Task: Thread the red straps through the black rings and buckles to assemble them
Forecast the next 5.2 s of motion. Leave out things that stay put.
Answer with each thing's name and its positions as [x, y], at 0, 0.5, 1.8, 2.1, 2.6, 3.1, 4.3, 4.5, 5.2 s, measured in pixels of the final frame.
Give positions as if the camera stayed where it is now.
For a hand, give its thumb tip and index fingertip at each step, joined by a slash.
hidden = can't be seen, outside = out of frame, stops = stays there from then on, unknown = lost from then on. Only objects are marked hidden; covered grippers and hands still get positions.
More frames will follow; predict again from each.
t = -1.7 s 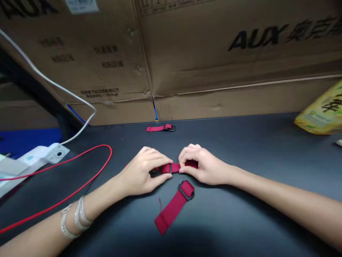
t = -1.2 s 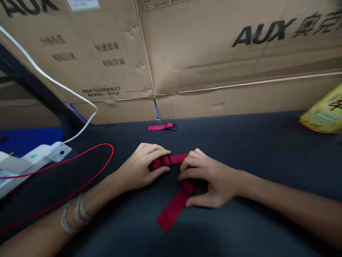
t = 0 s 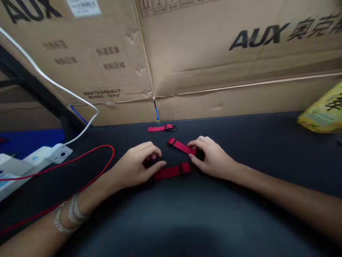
red strap with black buckle: [182, 146] [179, 146] [184, 144] [184, 144] [175, 153] [174, 156] [180, 149] [182, 148] [184, 145]
red strap with black buckle: [172, 171] [162, 153] [158, 149] [150, 150] [152, 142] [152, 142] [153, 149] [155, 149] [159, 151]
red strap with black buckle: [153, 156] hidden hidden hidden [124, 159] [124, 159] hidden hidden hidden
left hand: [164, 165]/[160, 159] [158, 158]/[153, 155] [155, 155]/[153, 151] [152, 155]/[152, 150] [165, 164]/[165, 149] [166, 162]/[166, 154] [158, 156]/[155, 149] [153, 155]/[157, 151] [154, 154]/[163, 148]
right hand: [191, 154]/[188, 148] [194, 154]/[185, 146] [193, 154]/[187, 143] [197, 151]/[190, 140] [193, 154]/[184, 149] [191, 158]/[183, 152] [192, 159]/[185, 155] [191, 160]/[188, 156] [191, 158]/[188, 152]

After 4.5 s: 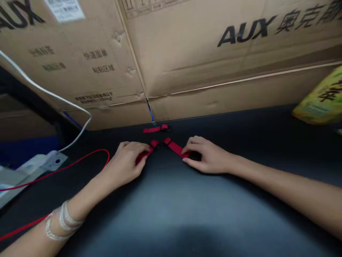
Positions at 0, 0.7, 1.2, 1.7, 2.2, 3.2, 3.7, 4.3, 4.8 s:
red strap with black buckle: [176, 148] [178, 145] [186, 143] [194, 142] [194, 142] [193, 139] [184, 139] [202, 141] [194, 142]
red strap with black buckle: [147, 151] [151, 153] [149, 153] [149, 153] [149, 153] [146, 152] [149, 150] [154, 150] [155, 152]
red strap with black buckle: hidden hidden [127, 153] [131, 158] [137, 164] [150, 171] stops
left hand: [147, 157]/[151, 153] [148, 156]/[157, 150] [126, 157]/[131, 149] unknown
right hand: [185, 160]/[183, 156] [185, 158]/[183, 152] [185, 155]/[189, 151] [185, 150]/[192, 148] [186, 150]/[192, 148] [190, 149]/[192, 147] [191, 149]/[188, 149] [189, 147]/[192, 146] [192, 153]/[186, 153]

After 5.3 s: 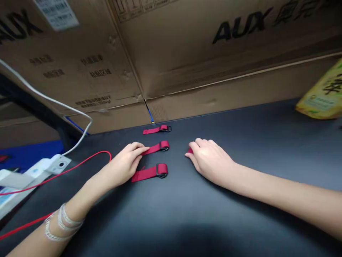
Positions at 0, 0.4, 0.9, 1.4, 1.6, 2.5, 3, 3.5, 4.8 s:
red strap with black buckle: [191, 151] [190, 140] [173, 152] [182, 167] [191, 170] [202, 178] [203, 177] [209, 183] [185, 147]
red strap with black buckle: [155, 148] [155, 148] [153, 152] [149, 158] [151, 156] [152, 157] [153, 154] [157, 154] [146, 153]
red strap with black buckle: [150, 173] [150, 173] [150, 173] [151, 189] [151, 189] [156, 190] [155, 188] [157, 191] [154, 156]
left hand: [143, 155]/[149, 150] [143, 155]/[150, 150] [144, 157]/[149, 150] [145, 157]/[150, 149] [143, 159]/[146, 155] [140, 178]/[156, 157] [141, 175]/[153, 162] [142, 178]/[153, 173] [147, 172]/[142, 170]
right hand: [188, 153]/[193, 153] [191, 157]/[187, 157] [187, 161]/[174, 157] [194, 156]/[176, 155] [193, 157]/[175, 155] [194, 162]/[186, 173] [197, 164]/[190, 177] [200, 169]/[195, 181] [193, 160]/[195, 153]

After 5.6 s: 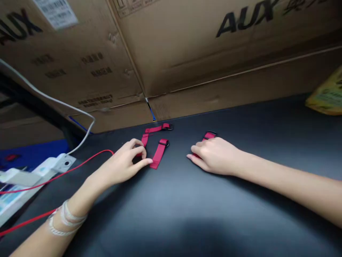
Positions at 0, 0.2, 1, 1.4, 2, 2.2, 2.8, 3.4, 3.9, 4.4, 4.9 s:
red strap with black buckle: [207, 138] [207, 139] [203, 142] [201, 141] [197, 142] [190, 142] [188, 137] [192, 133] [192, 133] [191, 138] [193, 132]
red strap with black buckle: [144, 143] [141, 145] [147, 156] [148, 155] [152, 152] stops
red strap with black buckle: [159, 154] [158, 155] [161, 154] [161, 157] [163, 162] [163, 162] [163, 164] stops
left hand: [152, 161]/[144, 162] [152, 160]/[147, 158] [157, 163]/[154, 144] [158, 166]/[158, 146] [157, 173]/[158, 157] [157, 173]/[158, 159] [156, 175]/[159, 159] stops
right hand: [190, 156]/[199, 157] [190, 156]/[199, 157] [190, 156]/[197, 155] [189, 154]/[197, 153] [190, 154]/[198, 151] [191, 153]/[197, 150] [198, 143]/[200, 139] [204, 131]/[202, 127] [194, 138]/[187, 127] [192, 141]/[185, 134] [195, 136]/[188, 129]

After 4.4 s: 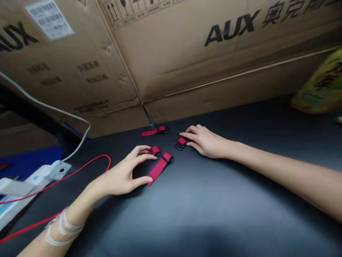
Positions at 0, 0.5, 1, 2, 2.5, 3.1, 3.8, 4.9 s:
red strap with black buckle: [185, 140] [187, 134] [183, 143] [200, 125] stops
red strap with black buckle: [148, 153] [148, 154] [148, 154] [152, 153] [151, 155] [139, 150] [149, 154] [154, 150]
red strap with black buckle: [160, 168] [160, 168] [160, 168] [166, 162] [180, 159] [173, 148] [174, 148] [177, 145]
left hand: [153, 179]/[158, 160] [153, 179]/[157, 160] [152, 179]/[157, 160] [154, 169]/[157, 161] [148, 162]/[152, 156] [133, 155]/[132, 155] [142, 159]/[145, 154] [147, 161]/[150, 157]
right hand: [187, 143]/[180, 136] [189, 138]/[183, 131] [186, 145]/[178, 138] [175, 194]/[162, 176] [180, 164]/[177, 156] [181, 165]/[180, 164] [192, 147]/[184, 150] [191, 147]/[184, 147]

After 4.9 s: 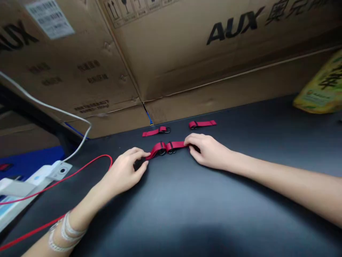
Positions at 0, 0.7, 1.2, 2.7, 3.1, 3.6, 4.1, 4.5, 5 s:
red strap with black buckle: [155, 150] [163, 159] [148, 151] [153, 153] [145, 149] [160, 151] [164, 154] [167, 155] [170, 155]
red strap with black buckle: [178, 146] [171, 150] [180, 140] [176, 142] [182, 142] [177, 154] [180, 156] [181, 156] [178, 157]
left hand: [148, 162]/[150, 157] [151, 163]/[153, 160] [140, 157]/[138, 157] [147, 159]/[144, 157] [143, 157]/[138, 156] [154, 166]/[155, 160] [157, 170]/[159, 163] [158, 174]/[164, 164] [158, 175]/[168, 162]
right hand: [192, 148]/[185, 148] [188, 153]/[180, 153] [195, 146]/[190, 147] [192, 148]/[187, 148] [192, 145]/[190, 143] [188, 152]/[179, 147] [187, 153]/[177, 149] [187, 153]/[176, 150] [185, 156]/[176, 150]

